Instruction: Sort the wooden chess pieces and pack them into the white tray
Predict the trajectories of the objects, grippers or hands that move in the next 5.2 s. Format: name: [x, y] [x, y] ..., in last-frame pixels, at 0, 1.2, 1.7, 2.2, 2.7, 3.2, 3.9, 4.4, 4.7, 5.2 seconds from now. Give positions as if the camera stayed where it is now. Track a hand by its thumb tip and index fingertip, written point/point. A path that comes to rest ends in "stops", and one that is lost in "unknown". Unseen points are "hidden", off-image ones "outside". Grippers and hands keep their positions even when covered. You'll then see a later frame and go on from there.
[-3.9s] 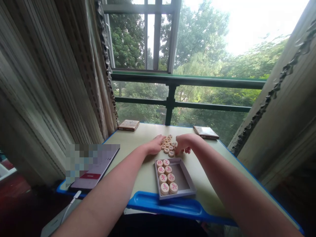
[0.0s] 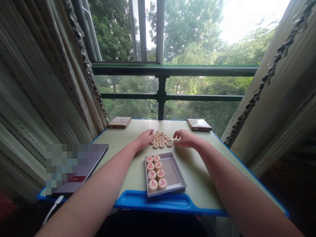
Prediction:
left hand: [152, 134]/[154, 129] [153, 134]/[154, 129] [153, 134]/[154, 130] [161, 143]/[157, 130] [155, 132]/[156, 128] [151, 130]/[153, 128] [151, 131]/[148, 137] [149, 130]/[147, 137] [152, 130]/[153, 134] [156, 136]/[159, 136]
right hand: [176, 143]/[173, 139] [174, 146]/[174, 144] [169, 146]/[173, 144] [171, 146]/[173, 145] [169, 147]/[173, 145] [174, 139]/[171, 137] [169, 145]/[168, 146] [174, 152]/[173, 154] [173, 152]/[174, 153] [168, 138]/[167, 138]

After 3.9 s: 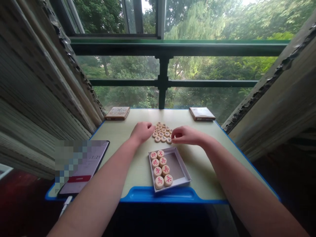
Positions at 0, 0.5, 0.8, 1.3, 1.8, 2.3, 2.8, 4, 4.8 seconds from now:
left hand: [153, 125]/[151, 131] [151, 124]/[149, 131] [154, 124]/[155, 127] [159, 130]/[161, 129] [154, 127]/[158, 124] [151, 126]/[156, 126] [152, 126]/[151, 127] [144, 127]/[150, 122] [159, 131]/[158, 128]
right hand: [173, 140]/[172, 140] [178, 148]/[178, 150] [177, 148]/[179, 149] [171, 132]/[170, 132] [164, 131]/[161, 128] [165, 127]/[163, 128] [167, 129]/[163, 129] [166, 129]/[164, 127] [166, 131]/[167, 128]

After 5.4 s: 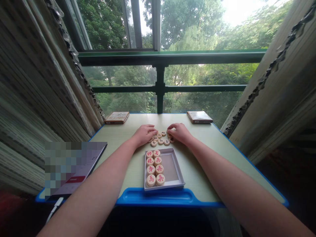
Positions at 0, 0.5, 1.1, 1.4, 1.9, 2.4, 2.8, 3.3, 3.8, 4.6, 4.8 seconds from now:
round wooden chess piece with dark character: [168, 131] [169, 126] [161, 127] [161, 127] [161, 128] [160, 131] [160, 132] [167, 129] [168, 131] [171, 129] [171, 129]
left hand: [157, 131]/[157, 131] [159, 136]/[159, 133] [161, 130]/[160, 128] [163, 126]/[162, 129] [160, 125]/[160, 130] [160, 129]/[159, 134] [159, 130]/[157, 134] [148, 131]/[150, 130] stops
right hand: [168, 130]/[167, 131] [168, 126]/[166, 124] [163, 130]/[161, 125] [161, 129]/[164, 126] [161, 132]/[162, 128] [160, 133]/[162, 130] [160, 135]/[161, 130] [167, 132]/[169, 129] [168, 133]/[170, 131] [172, 132]/[172, 128] [172, 132]/[171, 128]

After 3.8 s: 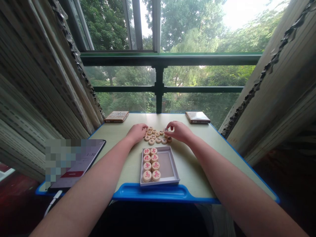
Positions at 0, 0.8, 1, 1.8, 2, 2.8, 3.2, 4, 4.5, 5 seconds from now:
round wooden chess piece with dark character: [169, 140] [169, 140] [169, 140] [169, 140] [169, 140] [171, 137] [168, 156] [166, 154] [167, 153] [167, 151]
left hand: [146, 128]/[148, 128] [148, 130]/[150, 128] [147, 129]/[150, 128] [142, 131]/[149, 126] [141, 130]/[147, 127] [149, 133]/[144, 135] [152, 128]/[148, 131] [156, 132]/[152, 137] stops
right hand: [165, 132]/[167, 130] [170, 131]/[169, 127] [170, 131]/[169, 127] [169, 128]/[170, 127] [170, 127]/[170, 127] [171, 141]/[169, 138] [172, 162]/[165, 154] [171, 158]/[165, 153] [170, 156]/[166, 152] [169, 153]/[167, 151]

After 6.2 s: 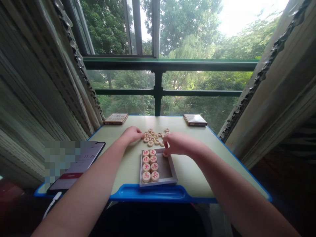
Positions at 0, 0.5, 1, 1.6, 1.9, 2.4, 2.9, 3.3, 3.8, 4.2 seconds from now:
left hand: [145, 136]/[143, 137] [148, 135]/[145, 134] [148, 134]/[151, 134] [150, 133]/[150, 134] [147, 132]/[149, 132] [144, 134]/[151, 132] [152, 136]/[156, 136] [151, 132]/[152, 132] [154, 133]/[154, 134] [161, 131]/[160, 135]
right hand: [166, 155]/[167, 149] [160, 138]/[162, 137] [163, 138]/[161, 138] [158, 143]/[157, 141] [160, 144]/[158, 140] [165, 139]/[161, 134] [167, 134]/[164, 130] [161, 134]/[160, 134] [164, 134]/[162, 130] [160, 131]/[159, 127]

